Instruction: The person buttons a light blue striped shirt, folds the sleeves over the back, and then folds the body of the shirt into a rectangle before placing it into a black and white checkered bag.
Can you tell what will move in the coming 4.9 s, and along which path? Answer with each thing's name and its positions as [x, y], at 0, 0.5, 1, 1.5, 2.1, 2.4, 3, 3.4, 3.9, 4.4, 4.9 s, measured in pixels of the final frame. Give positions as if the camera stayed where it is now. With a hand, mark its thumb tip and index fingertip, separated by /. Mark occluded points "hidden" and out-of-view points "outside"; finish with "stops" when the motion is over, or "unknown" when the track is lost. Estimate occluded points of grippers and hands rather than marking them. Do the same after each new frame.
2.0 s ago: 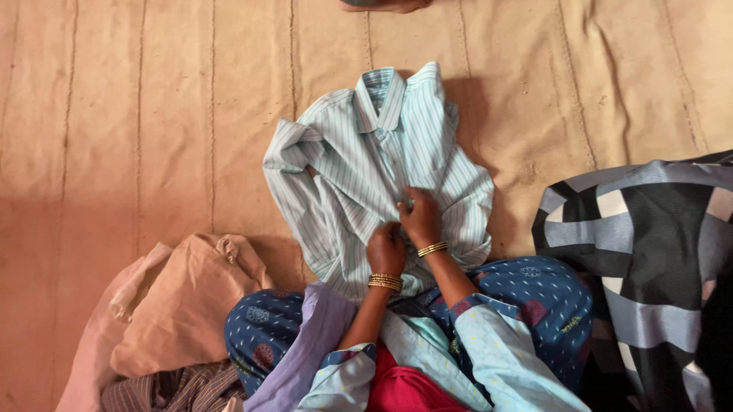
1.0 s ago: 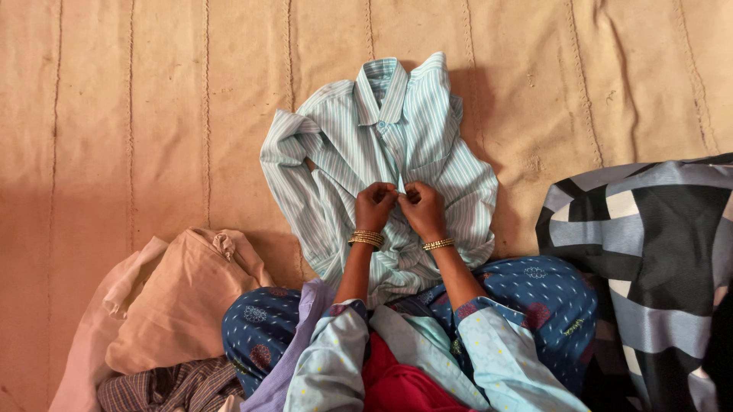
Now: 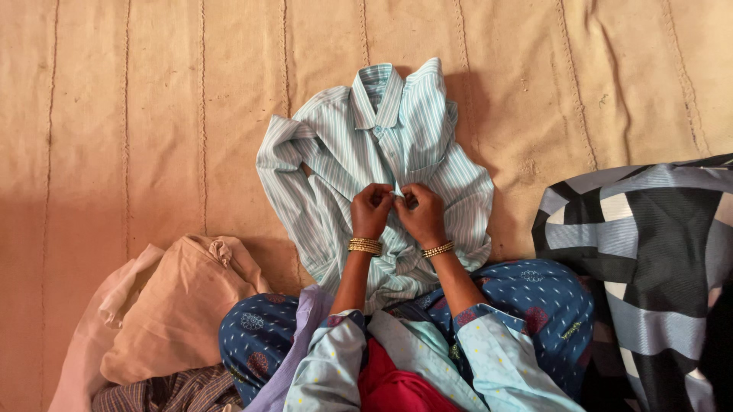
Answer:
light blue striped shirt: [377, 181] [379, 180] [376, 185] [379, 197] stops
left hand: [388, 195]/[390, 188] [388, 193]/[390, 188] [384, 199]/[382, 188] [392, 231]/[394, 225] [390, 195]/[388, 192] [375, 197]/[370, 189] [375, 203]/[376, 202] [379, 195]/[376, 196] [379, 194]/[380, 191] stops
right hand: [397, 197]/[403, 193] [403, 192]/[397, 195] [398, 198]/[395, 200] [399, 206]/[403, 192] [397, 198]/[404, 196] [401, 194]/[410, 188] [399, 193]/[405, 189] [398, 194]/[400, 189] [390, 196]/[393, 190] [392, 192]/[393, 188] [388, 194]/[386, 189]

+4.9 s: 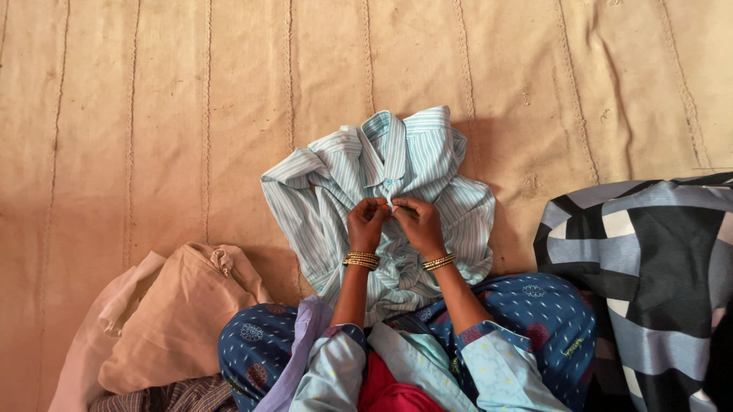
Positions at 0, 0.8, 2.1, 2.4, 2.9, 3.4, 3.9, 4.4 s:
light blue striped shirt: [381, 206] [381, 206] [355, 215] [363, 213] [363, 227] [352, 182] [364, 165] [369, 161]
left hand: [384, 206]/[385, 202] [382, 209]/[378, 199] [268, 238]/[268, 243] [282, 212]/[245, 208] [298, 167]/[265, 146] [239, 116]/[218, 113] [314, 208]/[277, 188] [320, 241]/[296, 215]
right hand: [395, 206]/[393, 202] [391, 210]/[390, 206] [453, 264]/[461, 251] [466, 225]/[485, 207] [413, 171]/[429, 133] [439, 68]/[458, 43] [451, 186]/[480, 161] [440, 231]/[470, 202]

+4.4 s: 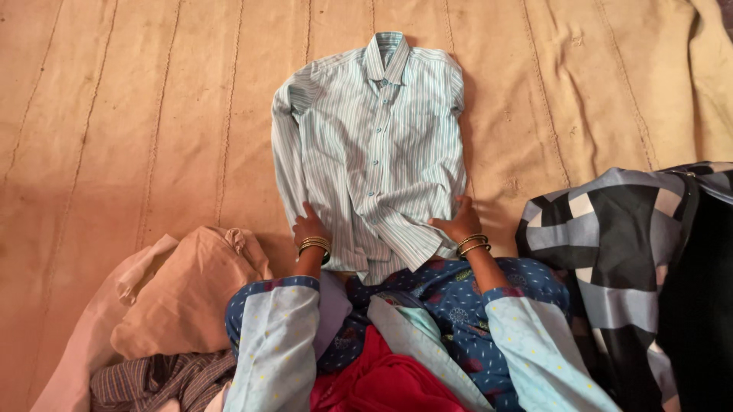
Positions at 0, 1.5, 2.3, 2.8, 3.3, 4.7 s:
black and white checkered bag: [653, 280] [707, 341] [702, 324] outside outside [614, 286]
left hand: [324, 226]/[304, 201] [399, 221]/[388, 207] [659, 292]/[644, 251] [705, 298]/[680, 277] [651, 273]/[660, 255] [351, 258]/[355, 246]
right hand: [432, 222]/[459, 199] [663, 366]/[678, 357] [701, 405]/[715, 398] outside outside [442, 238]/[441, 236]

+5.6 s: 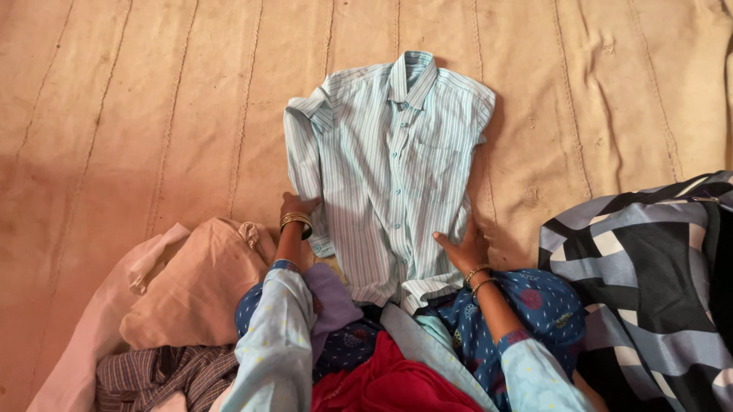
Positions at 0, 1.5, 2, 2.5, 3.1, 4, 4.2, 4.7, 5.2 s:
light blue striped shirt: [392, 183] [349, 192] [358, 204] [409, 153] [411, 166] [397, 169] [393, 175] [398, 178] [396, 192]
left hand: [317, 200]/[294, 199] [328, 191]/[337, 197] [348, 228]/[350, 214] [347, 84]/[344, 80] [368, 219]/[344, 221] [343, 241]/[333, 228] [340, 237]/[325, 228] [349, 236]/[347, 230] [352, 222]/[339, 226]
right hand: [437, 236]/[472, 213] [353, 268]/[356, 260] [419, 221]/[411, 214] [581, 58]/[604, 46] [462, 209]/[485, 207] [429, 281]/[444, 278] [428, 266]/[445, 260] [453, 258]/[441, 241] [452, 224]/[473, 208]

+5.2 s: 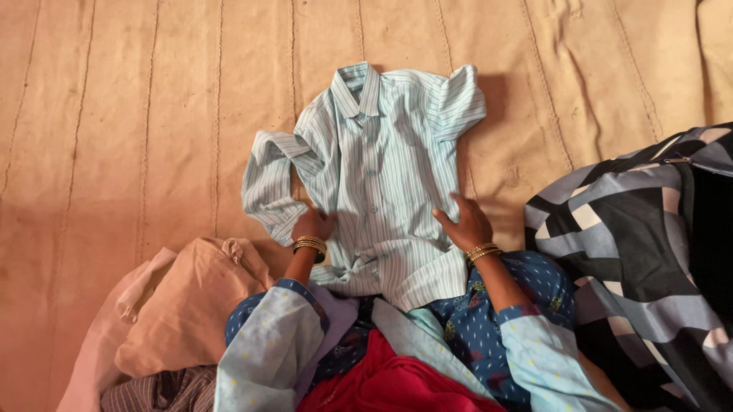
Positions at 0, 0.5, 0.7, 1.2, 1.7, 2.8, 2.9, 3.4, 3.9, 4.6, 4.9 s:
light blue striped shirt: [376, 189] [371, 199] [369, 216] [361, 218] [365, 222] [403, 74] [388, 104] [446, 142] [588, 95] [411, 165] [393, 168]
left hand: [339, 223]/[328, 229] [310, 222]/[302, 216] [286, 254]/[275, 251] [307, 177]/[296, 166] [304, 181]/[295, 167] outside [248, 23]/[253, 15] [361, 38]/[365, 40] outside [269, 130]/[283, 120] [252, 131]/[265, 120]
right hand: [434, 214]/[454, 195] [434, 237]/[432, 228] [437, 263]/[437, 258] [393, 196]/[390, 176] [407, 160]/[419, 132] [543, 124]/[545, 101] [506, 172]/[506, 152] [547, 159]/[554, 152] [599, 212]/[617, 172] [328, 298]/[316, 281] [298, 290]/[294, 272]

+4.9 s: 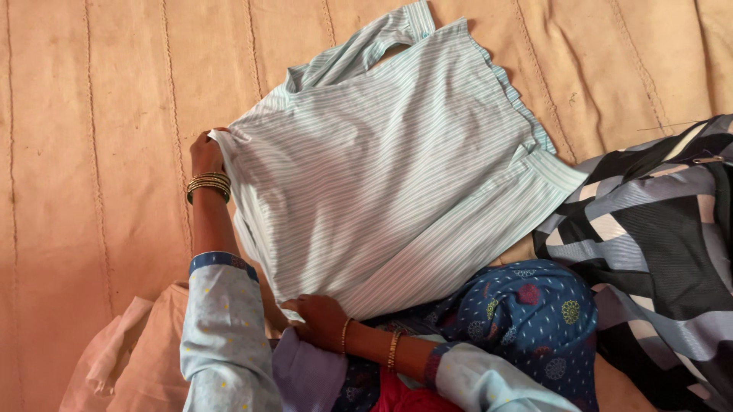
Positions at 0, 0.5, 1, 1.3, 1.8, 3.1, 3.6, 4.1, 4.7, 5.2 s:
light blue striped shirt: [380, 172] [365, 177] [371, 174] [371, 174] [375, 163] [371, 164] [368, 161] [365, 153] [369, 172] [376, 172]
black and white checkered bag: [659, 252] [659, 252] [659, 252] outside outside stops
left hand: [214, 143]/[228, 129] [190, 131]/[189, 125] [251, 243]/[237, 225] [240, 294]/[213, 269] [397, 281]/[391, 249] [297, 307]/[282, 272] [297, 291]/[294, 281] [299, 288]/[293, 282] [292, 305]/[292, 301] [320, 275]/[308, 274]
right hand: [291, 325]/[283, 304] [258, 317]/[256, 302] [494, 223]/[498, 190] [596, 233]/[609, 203] [533, 226]/[541, 214] [535, 227]/[537, 223] [546, 172]/[542, 170] [521, 186]/[530, 177] [544, 220]/[545, 219] [542, 205]/[551, 184]

